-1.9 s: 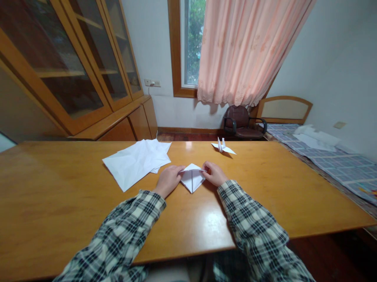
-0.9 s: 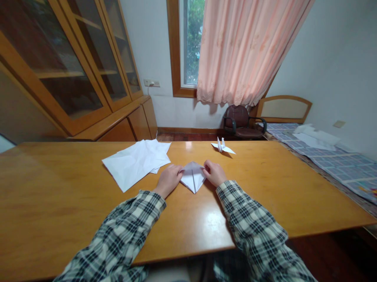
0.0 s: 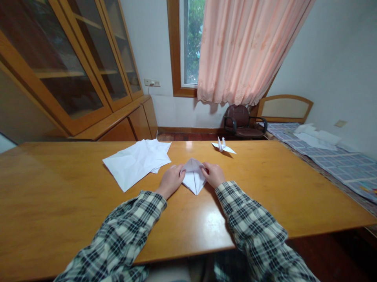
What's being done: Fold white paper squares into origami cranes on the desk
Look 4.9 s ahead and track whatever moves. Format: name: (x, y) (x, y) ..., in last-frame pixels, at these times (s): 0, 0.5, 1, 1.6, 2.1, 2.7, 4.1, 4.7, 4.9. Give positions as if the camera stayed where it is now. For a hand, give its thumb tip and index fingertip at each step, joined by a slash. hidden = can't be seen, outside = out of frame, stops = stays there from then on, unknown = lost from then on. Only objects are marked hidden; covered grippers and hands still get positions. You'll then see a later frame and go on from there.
left hand: (184, 171)/(185, 170) (185, 172)/(185, 173) (186, 170)/(183, 175) (185, 170)/(182, 175) (184, 174)/(182, 173) (183, 173)/(184, 167) (184, 175)/(184, 160) (184, 170)/(187, 163) (186, 171)/(188, 164)
right hand: (201, 168)/(202, 170) (202, 167)/(204, 172) (201, 169)/(201, 171) (200, 170)/(198, 166) (201, 173)/(198, 164) (201, 173)/(202, 164) (200, 174)/(200, 160) (202, 169)/(198, 163) (202, 172)/(199, 164)

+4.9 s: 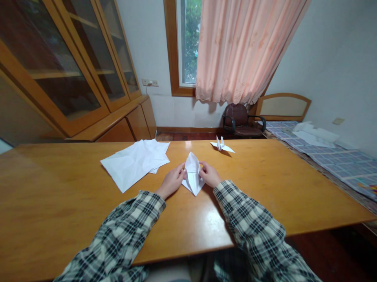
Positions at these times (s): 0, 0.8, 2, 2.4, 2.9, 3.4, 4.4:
partly folded white origami paper: (193, 174) (193, 175) (193, 177) (193, 178) (194, 179) (194, 181) (193, 185)
left hand: (185, 171)/(187, 164) (189, 173)/(185, 172) (189, 173)/(184, 174) (189, 175)/(184, 174) (189, 174)/(185, 175) (190, 174)/(193, 172) (191, 174)/(192, 171)
right hand: (201, 171)/(198, 164) (200, 173)/(198, 168) (198, 173)/(198, 171) (198, 174)/(199, 172) (198, 174)/(200, 174) (198, 175)/(200, 175) (195, 177)/(196, 176)

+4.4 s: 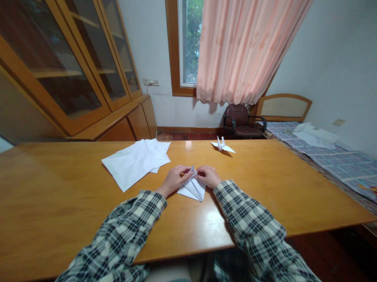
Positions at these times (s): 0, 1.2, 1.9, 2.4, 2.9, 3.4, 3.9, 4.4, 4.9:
partly folded white origami paper: (193, 185) (192, 184) (190, 189) (189, 191) stops
left hand: (192, 173)/(192, 171) (189, 170)/(190, 170) (189, 168)/(191, 170) (187, 166)/(191, 169) (188, 166)/(191, 170) (188, 165)/(190, 169) stops
right hand: (195, 177)/(196, 176) (193, 174)/(196, 174) (191, 175)/(192, 176) (191, 176)/(192, 178) (191, 173)/(191, 176) stops

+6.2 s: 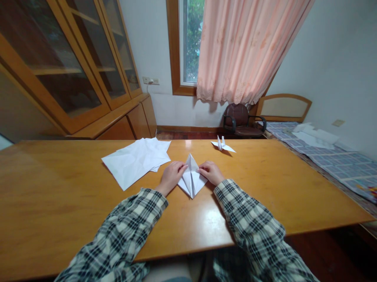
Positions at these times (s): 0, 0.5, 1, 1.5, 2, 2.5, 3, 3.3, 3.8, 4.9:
left hand: (187, 167)/(186, 169) (186, 168)/(187, 165) (185, 170)/(187, 168) (186, 172)/(189, 167) (187, 172)/(190, 168) (190, 177)/(190, 167) (193, 189)/(190, 167) (193, 194)/(190, 167) (196, 190)/(190, 167) (198, 188)/(193, 166)
right hand: (197, 170)/(198, 170) (197, 171)/(199, 173) (199, 170)/(201, 171) (200, 171)/(201, 167) (200, 171)/(199, 169) (196, 175)/(198, 169) (195, 177)/(197, 169) (195, 179)/(197, 170) (194, 181)/(197, 170) (199, 167)/(202, 171)

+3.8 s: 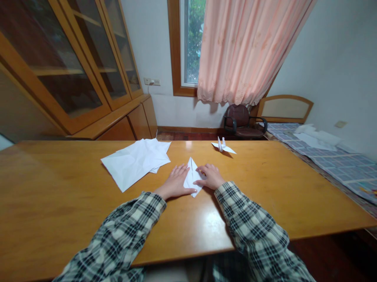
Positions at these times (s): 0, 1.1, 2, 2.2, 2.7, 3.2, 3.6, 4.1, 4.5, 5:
partly folded white origami paper: (193, 177) (195, 175) (190, 174) (187, 169) (192, 171) (196, 173) (195, 175) (191, 170) stops
left hand: (196, 192)/(190, 168) (197, 190)/(193, 168) (189, 175)/(192, 165) (189, 169)/(192, 164) (190, 167)/(196, 165) (182, 163)/(197, 166) (192, 171)/(192, 171) (186, 166)/(186, 165) stops
right hand: (194, 183)/(197, 171) (199, 168)/(202, 173) (199, 166)/(194, 167) (198, 167)/(196, 161) (198, 164)/(195, 165) (202, 163)/(200, 164) (199, 166)/(197, 167) stops

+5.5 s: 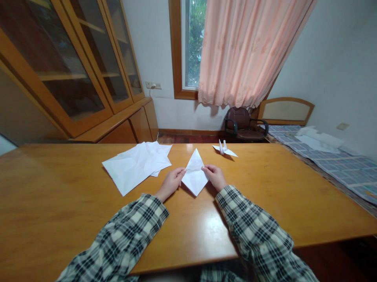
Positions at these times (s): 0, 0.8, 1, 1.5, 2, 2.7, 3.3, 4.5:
left hand: (186, 171)/(188, 175) (184, 169)/(185, 172) (184, 169)/(185, 172) (185, 172)/(186, 172) (193, 182)/(194, 172) (195, 188)/(196, 174) (196, 193)/(196, 173) (196, 193)/(199, 177)
right hand: (202, 168)/(201, 170) (201, 169)/(199, 172) (201, 169)/(200, 172) (204, 168)/(202, 168) (203, 171)/(202, 170) (209, 169)/(205, 167) (202, 172)/(202, 169) (205, 173)/(199, 172)

